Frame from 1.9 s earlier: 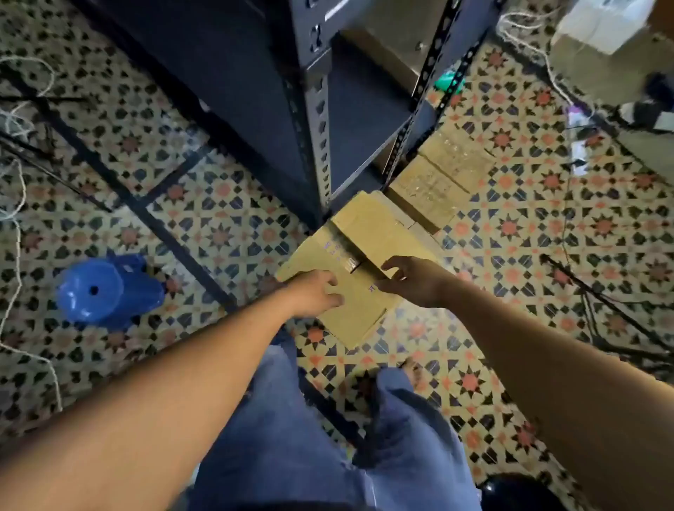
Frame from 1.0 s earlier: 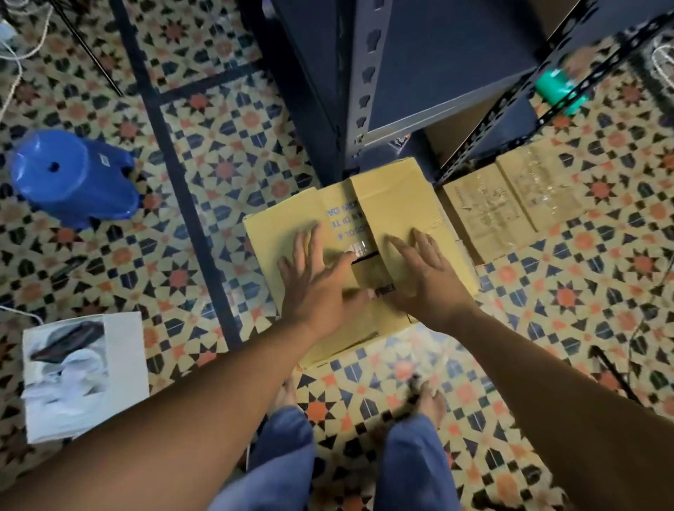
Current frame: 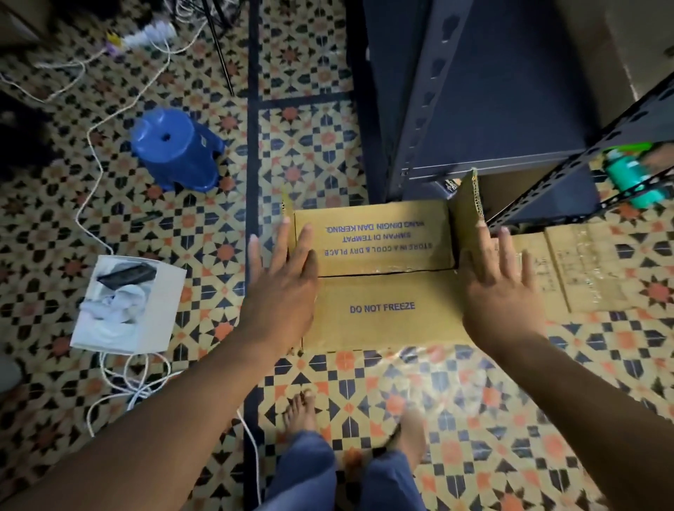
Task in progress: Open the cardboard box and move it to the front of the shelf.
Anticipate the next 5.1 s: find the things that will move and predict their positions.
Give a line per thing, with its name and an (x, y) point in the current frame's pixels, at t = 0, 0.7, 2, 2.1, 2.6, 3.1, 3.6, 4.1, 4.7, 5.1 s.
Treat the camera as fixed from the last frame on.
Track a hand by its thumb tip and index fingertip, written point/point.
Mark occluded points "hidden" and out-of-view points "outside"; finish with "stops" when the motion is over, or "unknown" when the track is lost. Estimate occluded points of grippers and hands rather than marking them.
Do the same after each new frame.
brown cardboard box: (379, 276) (374, 276) (378, 268) (378, 268) (380, 272) (383, 272) (383, 281) (381, 283) (383, 283) (383, 297)
left hand: (300, 287)/(311, 247) (340, 293)/(318, 243) (336, 232)/(312, 196) (332, 238)/(312, 199) (325, 244)/(306, 195) (332, 245)/(307, 194) (332, 250)/(305, 194) (334, 246)/(308, 188) (303, 259)/(296, 194) (303, 274)/(303, 209)
right hand: (480, 290)/(467, 243) (427, 292)/(454, 242) (421, 230)/(450, 178) (423, 232)/(451, 179) (420, 266)/(422, 256) (437, 254)/(436, 270) (447, 333)/(441, 275) (429, 327)/(454, 266) (457, 273)/(463, 234) (466, 294)/(461, 262)

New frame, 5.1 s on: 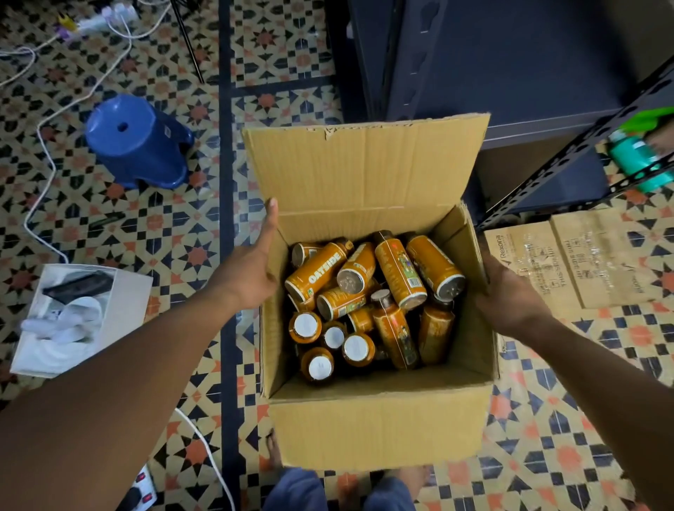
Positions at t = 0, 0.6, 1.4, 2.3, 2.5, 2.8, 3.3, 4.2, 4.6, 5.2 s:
brown cardboard box: (375, 303) (381, 326) (380, 325) (372, 329) (359, 342) (312, 377) (77, 440) (29, 175) (36, 99) (95, 22)
left hand: (275, 279)/(269, 194) (285, 295)/(270, 251) (279, 320)/(277, 291) (265, 329)/(269, 316) (243, 343)/(251, 332) (175, 383)/(183, 371) outside outside outside (21, 13)/outside
right hand: (475, 295)/(467, 256) (477, 315)/(490, 259) (480, 321)/(487, 281) (480, 342)/(481, 301) (472, 351)/(474, 307) (446, 382)/(443, 338) (264, 389)/(265, 322) (198, 146)/(205, 66) (188, 100)/(212, 31) (210, 55)/outside

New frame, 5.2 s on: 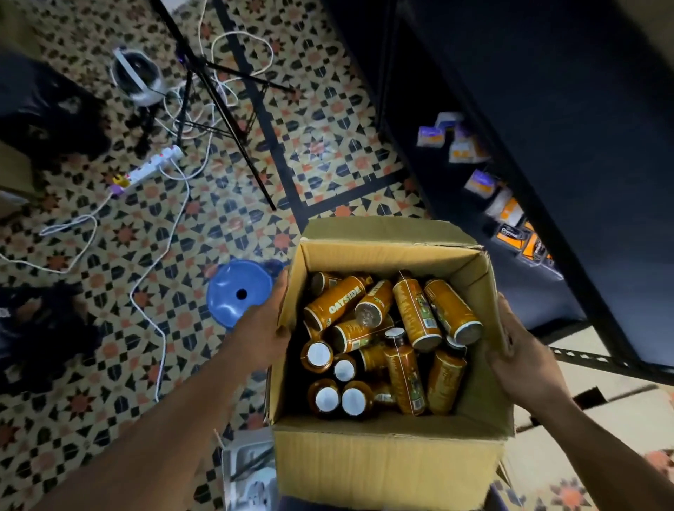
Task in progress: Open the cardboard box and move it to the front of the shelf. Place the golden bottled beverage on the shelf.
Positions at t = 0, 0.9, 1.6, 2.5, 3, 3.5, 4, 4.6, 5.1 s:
brown cardboard box: (390, 348) (339, 213) (395, 236) (400, 232) (401, 233) (410, 235) stops
golden Oatside bottle: (416, 312) (416, 312) (416, 312) (416, 312) (416, 312) (416, 312) (401, 294) (401, 288) (395, 281)
golden Oatside bottle: (453, 311) (453, 311) (453, 311) (453, 311) (453, 311) (453, 311) (417, 309) (415, 307) (409, 301)
left hand: (283, 330)/(282, 269) (290, 210)/(309, 164) (350, 214)/(379, 180) (373, 208)/(402, 187) (377, 210)/(396, 188) (414, 235)/(424, 230) (431, 259)/(431, 251) (417, 260)/(431, 237) (423, 252)/(434, 239)
right hand: (488, 343)/(496, 284) (416, 297)/(445, 251) (429, 314)/(466, 290) (419, 299)/(452, 286) (421, 292)/(456, 286) (433, 276)/(450, 270) (430, 268)/(444, 269) (420, 267)/(447, 271) (424, 257)/(445, 260)

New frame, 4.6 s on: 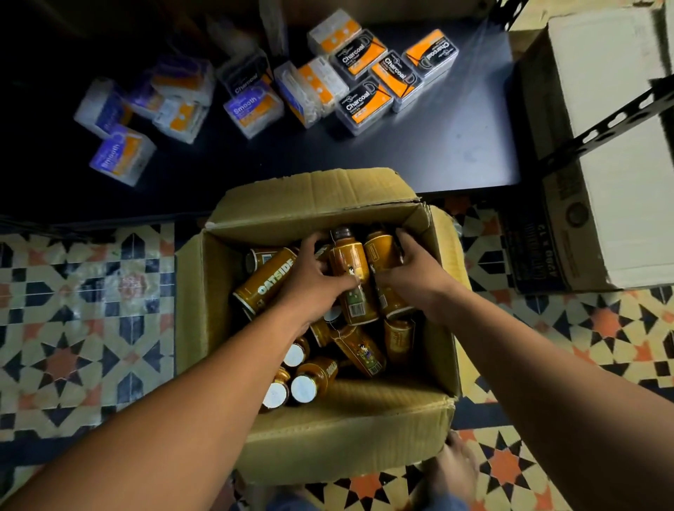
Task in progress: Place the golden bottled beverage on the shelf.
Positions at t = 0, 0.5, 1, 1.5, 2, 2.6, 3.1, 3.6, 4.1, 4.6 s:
golden Oatside bottle: (352, 278) (343, 288) (342, 293) hidden hidden hidden hidden hidden hidden hidden
golden Oatside bottle: (386, 272) (381, 283) (389, 289) hidden hidden hidden hidden hidden hidden hidden
left hand: (359, 279)/(320, 231) (355, 267)/(335, 236) (358, 295)/(349, 249) unknown
right hand: (374, 278)/(392, 229) (365, 269)/(383, 229) (379, 294)/(383, 245) unknown

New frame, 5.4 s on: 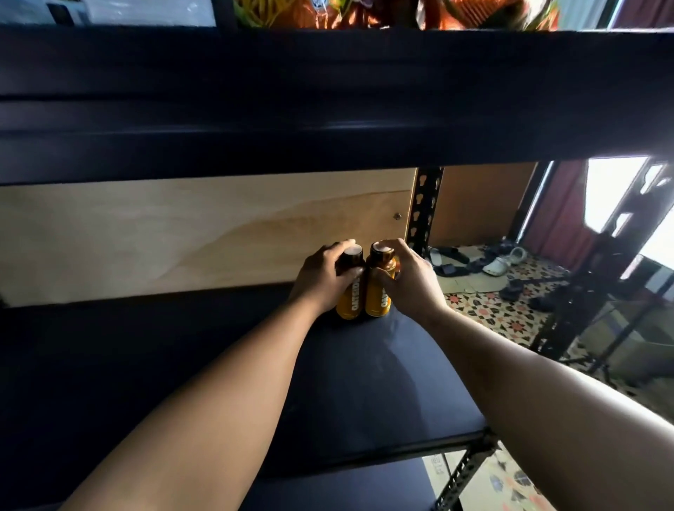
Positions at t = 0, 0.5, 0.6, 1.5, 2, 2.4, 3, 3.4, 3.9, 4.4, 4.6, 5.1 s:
golden Oatside bottle: (350, 283) (351, 265) (349, 262) (353, 255) (356, 255) (358, 255) (359, 255) (357, 255) (357, 257) (355, 263) (355, 263) hidden
golden Oatside bottle: (379, 281) (377, 262) (376, 259) (379, 253) (382, 253) (383, 254) (385, 254) (381, 253) (382, 255) (382, 262) (382, 262) hidden
left hand: (360, 266)/(353, 239) (360, 250)/(352, 228) (359, 246)/(351, 226) (362, 240)/(353, 217) (365, 236)/(359, 218) (362, 236)/(358, 219) (364, 234)/(361, 218) (361, 234)/(357, 217) (356, 243)/(345, 213) (350, 378)/(343, 353) (321, 504)/(318, 454) outside
right hand: (375, 271)/(379, 247) (373, 250)/(383, 225) (372, 248)/(382, 224) (375, 236)/(386, 219) (382, 234)/(388, 215) (384, 235)/(387, 218) (382, 235)/(389, 215) (379, 235)/(387, 215) (382, 238)/(401, 217) (353, 375)/(353, 364) (317, 484)/(321, 447) outside

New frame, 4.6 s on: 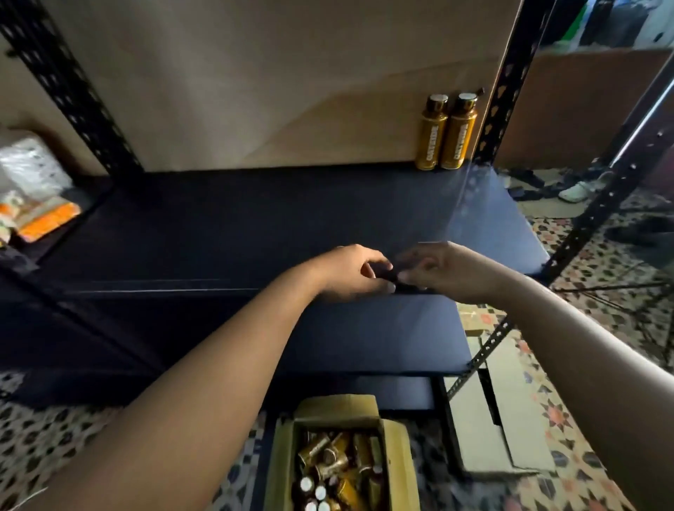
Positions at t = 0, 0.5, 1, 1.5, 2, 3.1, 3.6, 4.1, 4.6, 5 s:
golden Oatside bottle: (348, 494) (348, 494) (348, 494) (348, 494) (346, 495) (336, 493) (330, 475) (315, 435) (246, 414) (284, 302)
golden Oatside bottle: (375, 488) (375, 488) (375, 488) (375, 488) (371, 492) (356, 492) (351, 475) (347, 427) (321, 387) (354, 289)
left hand: (398, 287)/(393, 267) (322, 473)/(323, 448) (331, 478)/(328, 459) (331, 473)/(329, 462) (340, 489)/(341, 471) (337, 493)/(340, 478) (334, 470)/(334, 450) (324, 426)/(321, 393) (287, 358)/(284, 314) (313, 258)/(304, 224)
right hand: (394, 278)/(394, 265) (346, 466)/(347, 447) (348, 477)/(347, 465) (359, 468)/(359, 455) (369, 477)/(368, 470) (351, 498)/(350, 477) (348, 474)/(351, 449) (342, 421)/(348, 387) (310, 345)/(326, 293) (339, 246)/(359, 202)

